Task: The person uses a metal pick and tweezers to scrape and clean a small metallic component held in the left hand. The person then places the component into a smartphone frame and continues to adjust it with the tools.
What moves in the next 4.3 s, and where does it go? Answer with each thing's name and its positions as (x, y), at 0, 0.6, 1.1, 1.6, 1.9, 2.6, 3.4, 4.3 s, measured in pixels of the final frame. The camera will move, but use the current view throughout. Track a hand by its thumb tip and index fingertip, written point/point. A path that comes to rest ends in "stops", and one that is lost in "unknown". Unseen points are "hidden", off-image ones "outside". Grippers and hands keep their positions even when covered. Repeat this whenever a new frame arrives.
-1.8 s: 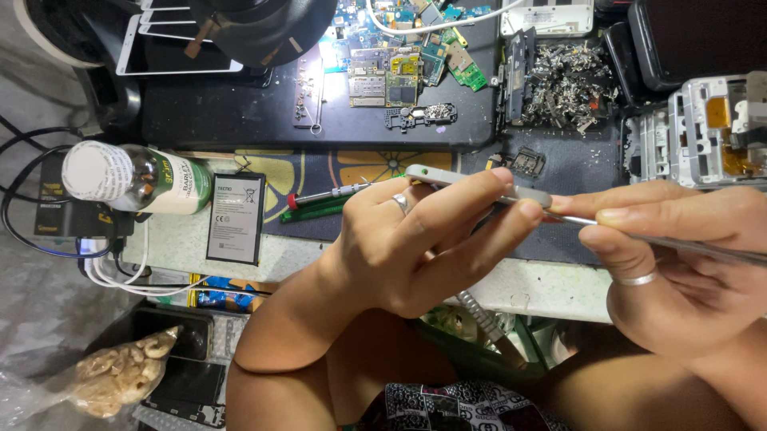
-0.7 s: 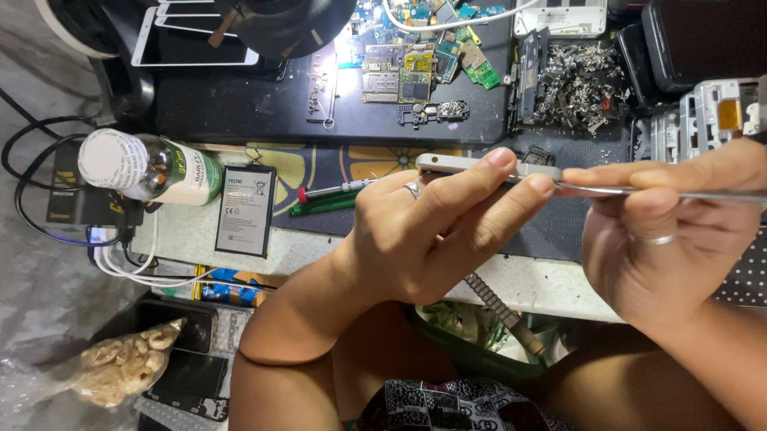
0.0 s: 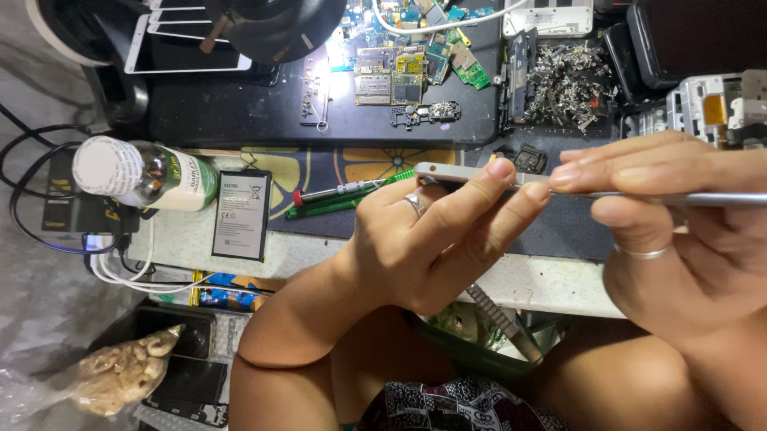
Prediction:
silver smartphone frame: (482, 177) (492, 197) (487, 174) (527, 172) (528, 186) (523, 204) (535, 211) (552, 247)
ribbed metal pick with brass end: (479, 299) (321, 262) (354, 207) (386, 214) (389, 238) (393, 265) (350, 272) hidden
slim metal tweezers: (677, 199) (673, 233) (658, 179) (709, 181) (708, 190) (706, 221) (686, 220) (707, 225)
left hand: (495, 201)/(538, 187) (367, 215)/(363, 179) (411, 187)/(413, 176) (464, 189)/(460, 178) (468, 198)/(465, 194) (475, 224)/(474, 214) (474, 242)/(443, 209) (499, 264)/(578, 193)
right hand: (619, 196)/(635, 182) (623, 229)/(634, 204) (605, 185)/(615, 167) (652, 178)/(656, 177) (688, 193)/(669, 195) (659, 215)/(657, 190) (627, 234)/(646, 194) (612, 250)/(674, 199)

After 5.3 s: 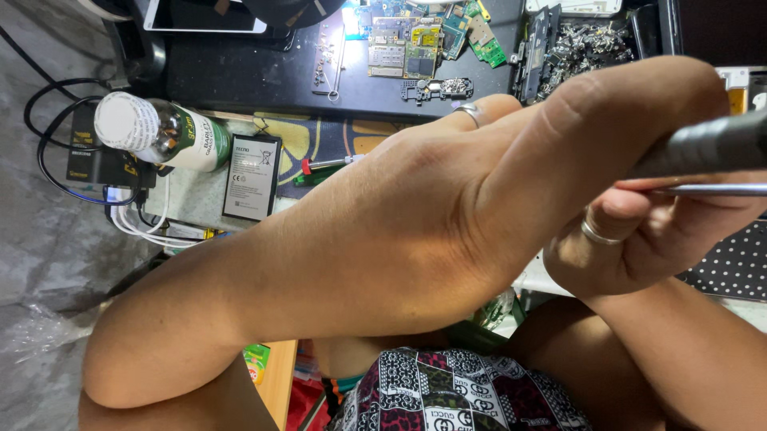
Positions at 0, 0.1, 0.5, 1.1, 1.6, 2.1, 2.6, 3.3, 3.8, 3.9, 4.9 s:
ribbed metal pick with brass end: (713, 144) (716, 149) (720, 151) (632, 228) (624, 205) (642, 224) (627, 196) (602, 185) (453, 184) (430, 168) (530, 197)
slim metal tweezers: (695, 189) (695, 188) (701, 181) (695, 197) (698, 198) (702, 198) (716, 196) (737, 194) (670, 199) (670, 190) (680, 186)
left hand: (592, 186)/(704, 110) (593, 188)/(707, 112) (537, 205)/(614, 140) (503, 201)/(535, 167) (499, 204)/(542, 167) (511, 208)/(548, 176) (505, 195)/(546, 156) (497, 193)/(534, 170) (494, 193)/(482, 189) (491, 185)/(465, 178) (491, 198)/(508, 180)
right hand: (619, 198)/(667, 147) (619, 197)/(670, 147) (626, 201)/(688, 152) (571, 201)/(629, 168) (575, 205)/(635, 171) (564, 213)/(645, 183) (611, 191)/(643, 166) (601, 199)/(655, 165) (579, 204)/(613, 167) (585, 205)/(608, 162) (597, 196)/(638, 165)

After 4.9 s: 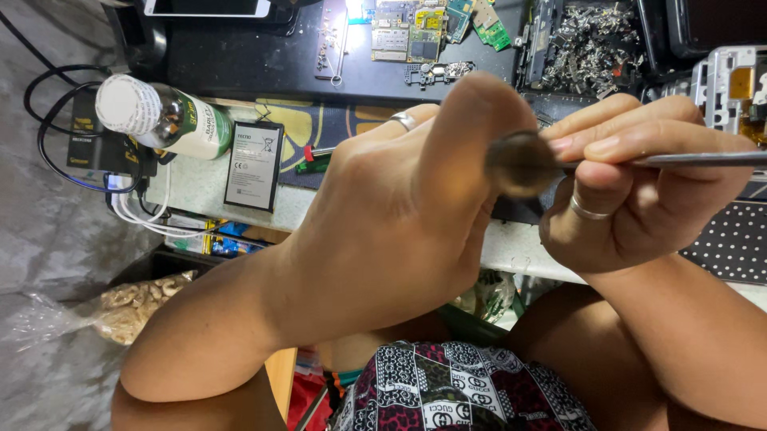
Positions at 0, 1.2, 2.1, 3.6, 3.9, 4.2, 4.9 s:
silver smartphone frame: hidden (526, 148) hidden (512, 152) (514, 152) (506, 146) (508, 149)
ribbed metal pick with brass end: (525, 164) (413, 107) (596, 133) (397, 206) (425, 138) (365, 125) (317, 196)
slim metal tweezers: (677, 159) (659, 143) hidden (651, 154) (650, 156) (652, 144) (655, 140)
left hand: (487, 169)/(503, 144) (482, 147)/(458, 126) (486, 165)/(513, 95) (474, 182)/(472, 173) (470, 168)/(440, 134) (467, 154)/(423, 136) (453, 184)/(437, 170)
right hand: (594, 172)/(635, 141) (593, 163)/(618, 127) (589, 154)/(622, 123) (580, 168)/(608, 135) (567, 168)/(574, 139) (567, 163)/(584, 129) (594, 166)/(609, 138)

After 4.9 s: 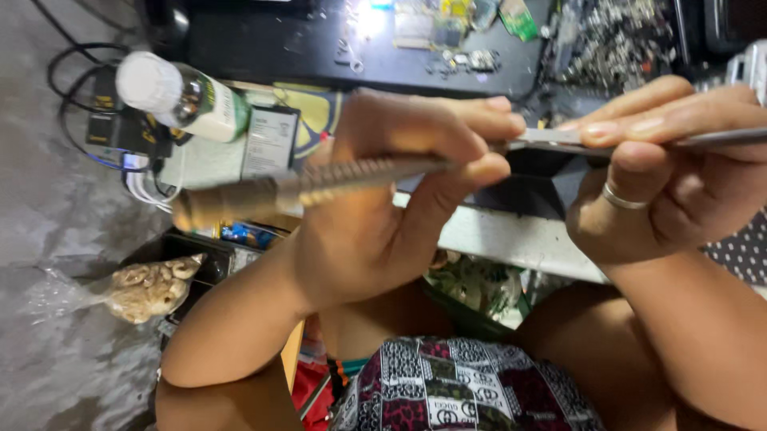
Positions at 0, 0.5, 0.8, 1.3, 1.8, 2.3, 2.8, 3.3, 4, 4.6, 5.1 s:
silver smartphone frame: (542, 141) (542, 149) (545, 149) (556, 154) (558, 156) (555, 158) hidden hidden (533, 152) (545, 147) (536, 150)
ribbed metal pick with brass end: (348, 177) (398, 184) (399, 186) (448, 204) (476, 194) (503, 163) (561, 150) (531, 124) (434, 107) (474, 144) (649, 143)
slim metal tweezers: (695, 140) (693, 148) (694, 150) (694, 154) (697, 156) (687, 159) (690, 167) (694, 136) (686, 130) (695, 128) (685, 133)
left hand: (486, 173)/(471, 157) (499, 173)/(483, 151) (512, 172)/(497, 154) (546, 187)/(516, 167) (552, 185)/(532, 174) (520, 165)/(522, 155) (533, 161)/(527, 134) (542, 164)/(517, 105) (515, 152)/(479, 119) (533, 156)/(517, 140) (525, 161)/(549, 124)
right hand: (629, 164)/(645, 137) (611, 165)/(656, 126) (611, 167)/(642, 128) (596, 158)/(620, 130) (591, 168)/(619, 138) (591, 168)/(632, 131) (603, 173)/(640, 136) (606, 167)/(611, 132) (585, 162)/(590, 138) (587, 159)/(586, 147) (570, 163)/(593, 145)

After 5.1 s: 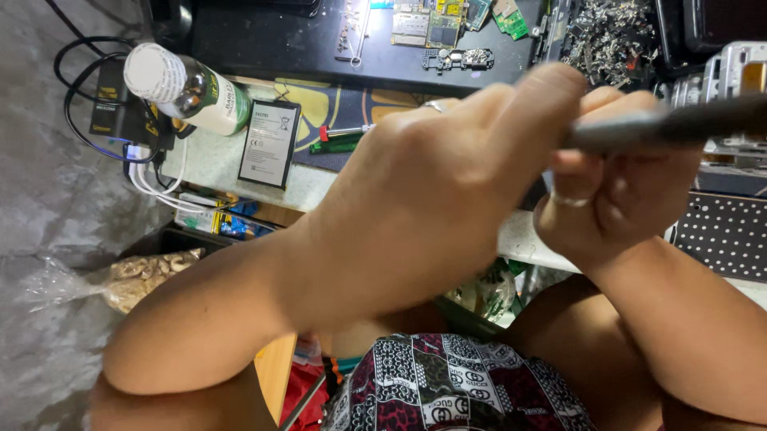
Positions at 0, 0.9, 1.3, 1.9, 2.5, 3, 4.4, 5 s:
silver smartphone frame: (523, 142) (508, 147) (521, 147) (514, 140) (507, 133) (506, 138) (543, 153) (513, 139)
ribbed metal pick with brass end: (629, 132) (349, 137) (474, 127) (655, 96) (355, 111) (349, 107) (574, 109) (374, 115)
slim metal tweezers: (668, 124) (652, 133) (648, 130) (649, 122) (649, 115) (648, 121) (657, 125) (659, 114)
left hand: (511, 153)/(531, 114) (465, 148)/(444, 137) (496, 155)/(481, 125) (507, 141)/(548, 83) (451, 129)/(434, 119) (435, 127)/(415, 119) (493, 152)/(514, 98) (476, 136)/(457, 123)
right hand: (558, 156)/(581, 138) (574, 153)/(581, 127) (556, 153)/(566, 136) (560, 146)/(599, 119) (574, 136)/(602, 110) (576, 145)/(600, 116) (590, 155)/(636, 115) (574, 141)/(600, 114)

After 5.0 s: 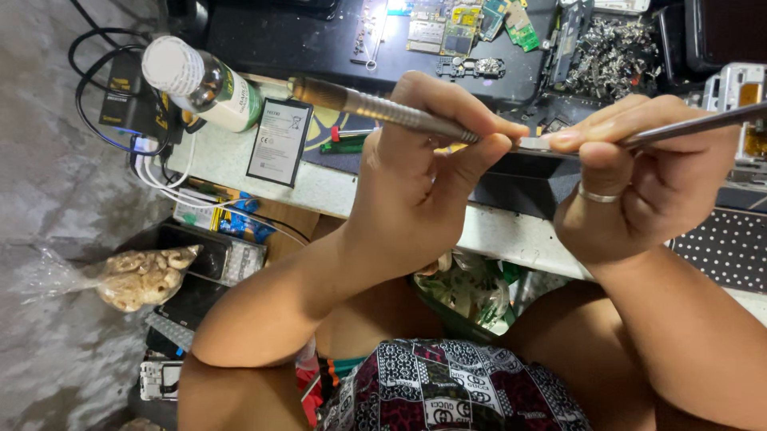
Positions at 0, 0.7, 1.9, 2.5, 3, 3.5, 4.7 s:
ribbed metal pick with brass end: (401, 115) (380, 106) (481, 214) (464, 202) (510, 233) (454, 215) (510, 311)
left hand: (500, 140)/(483, 127) (455, 128)/(435, 121) (511, 172)/(508, 164) (509, 177)/(512, 161) (507, 192)/(528, 162) (521, 181)/(527, 168) (519, 222)/(532, 201)
right hand: (594, 151)/(618, 126) (606, 151)/(631, 120) (580, 160)/(585, 142) (575, 158)/(576, 148) (578, 157)/(582, 148) (581, 158)/(591, 140) (583, 157)/(590, 150)

